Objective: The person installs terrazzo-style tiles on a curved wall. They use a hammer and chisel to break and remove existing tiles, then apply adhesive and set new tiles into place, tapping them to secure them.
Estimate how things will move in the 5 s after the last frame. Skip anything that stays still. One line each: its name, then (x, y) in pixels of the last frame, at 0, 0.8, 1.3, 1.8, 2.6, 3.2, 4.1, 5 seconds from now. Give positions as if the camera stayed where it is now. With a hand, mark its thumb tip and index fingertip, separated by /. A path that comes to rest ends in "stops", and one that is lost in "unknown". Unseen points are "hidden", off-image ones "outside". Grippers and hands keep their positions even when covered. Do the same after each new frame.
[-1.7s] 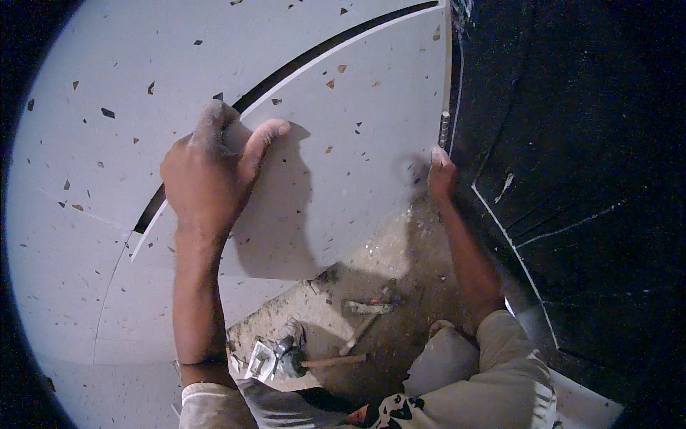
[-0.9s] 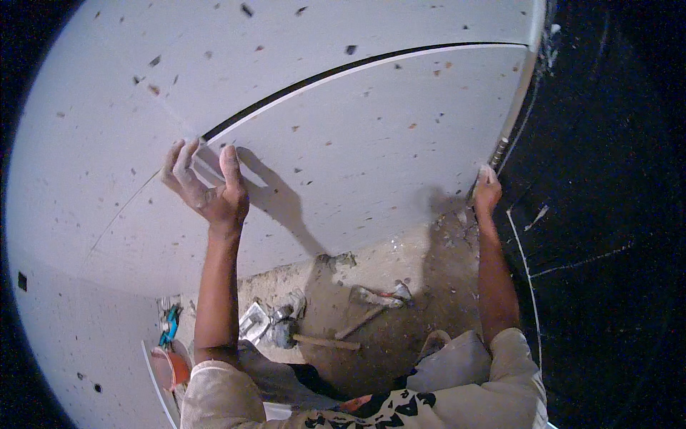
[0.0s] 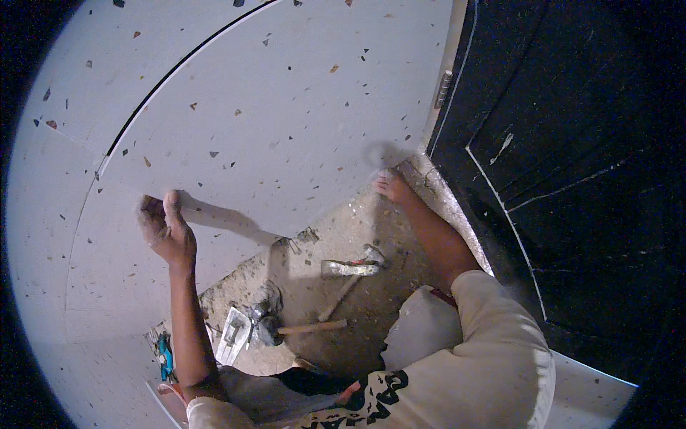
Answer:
large light gray terrazzo tile: (295, 134) (293, 131) (296, 125) (297, 120) (317, 100) (290, 130) (302, 120) (300, 123)
left hand: (167, 195)/(160, 195) (166, 191)/(165, 199) (170, 185)/(161, 194) (175, 175)/(166, 181) (183, 170)/(169, 174) (166, 198)/(151, 201) (175, 178)/(158, 187) (166, 171)/(160, 181)
right hand: (387, 168)/(382, 168) (386, 165)/(383, 165) (377, 175)/(377, 167) (397, 159)/(392, 159) (400, 159)/(396, 160) (380, 167)/(377, 166) (388, 161)/(382, 163) (393, 163)/(388, 162)

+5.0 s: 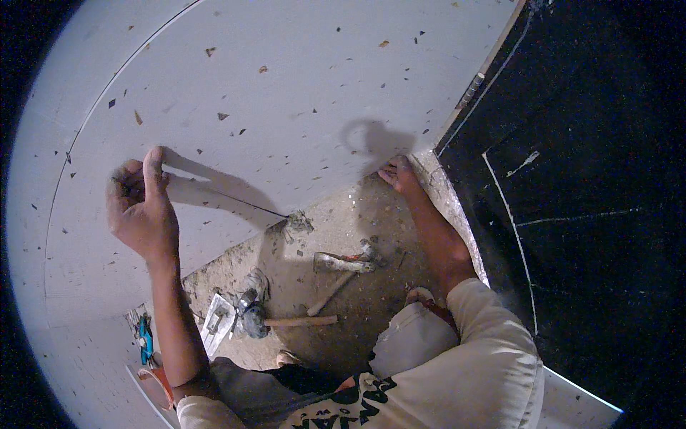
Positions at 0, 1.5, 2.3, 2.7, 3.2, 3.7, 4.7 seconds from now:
large light gray terrazzo tile: (305, 107) (332, 95) (313, 109) (310, 107) (322, 106) (295, 109) (308, 104)
left hand: (153, 153)/(144, 164) (149, 128)/(91, 118) (190, 173)/(129, 160) (207, 190)/(145, 169) (213, 170)/(143, 148) (311, 205)/(306, 198) (324, 193)/(324, 194)
right hand: (392, 158)/(387, 157) (400, 150)/(391, 156) (412, 154)/(403, 152) (416, 132)/(416, 124) (422, 147)/(417, 143) (397, 117)/(401, 107) (431, 91)/(435, 73)

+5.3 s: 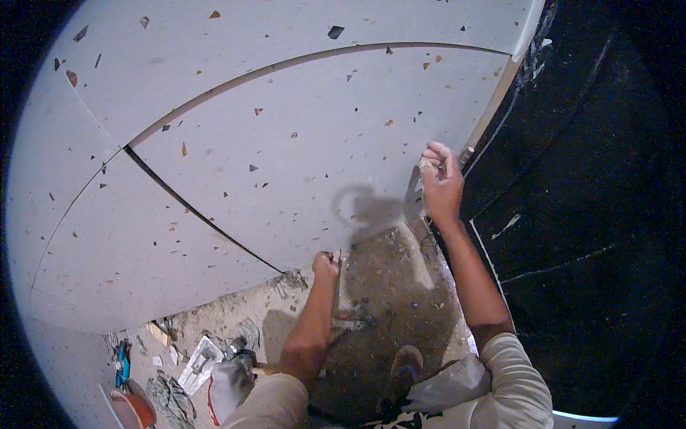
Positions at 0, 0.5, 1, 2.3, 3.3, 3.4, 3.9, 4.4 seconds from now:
large light gray terrazzo tile: (327, 166) (335, 171) (330, 163) (302, 179) (311, 187) (312, 185) (306, 187) (297, 184)
left hand: (328, 252)/(328, 251) (332, 255)/(329, 256) (329, 254)/(329, 255) (242, 205)/(192, 195) (218, 197)/(189, 197) (214, 196)/(188, 198) (204, 194)/(189, 197) (203, 195)/(189, 195)
right hand: (425, 163)/(432, 145) (445, 166)/(452, 149) (454, 137)/(463, 120) (388, 151)/(392, 127) (456, 142)/(476, 121) (474, 140)/(490, 122) (493, 73)/(503, 53) (425, 25)/(450, 44)

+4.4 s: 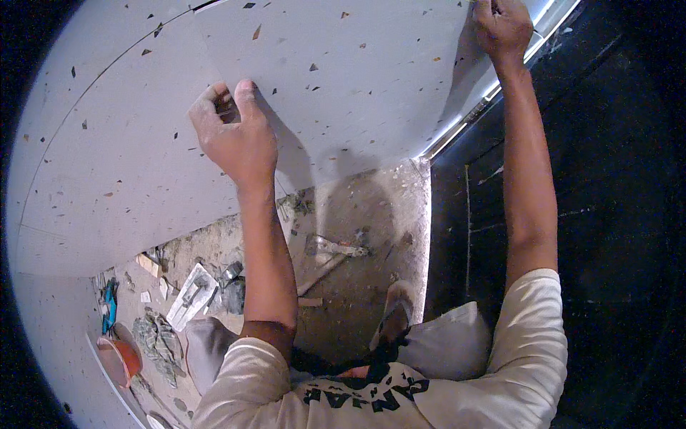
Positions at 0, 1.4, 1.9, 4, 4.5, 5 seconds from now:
large light gray terrazzo tile: (343, 86) (364, 87) (347, 78) (314, 119) (109, 330) outside
left hand: (244, 84)/(224, 88) (228, 86)/(215, 93) (244, 88)/(225, 88) (226, 124)/(226, 131) (70, 340)/(85, 316) unknown
right hand: outside/(492, 8) outside outside unknown

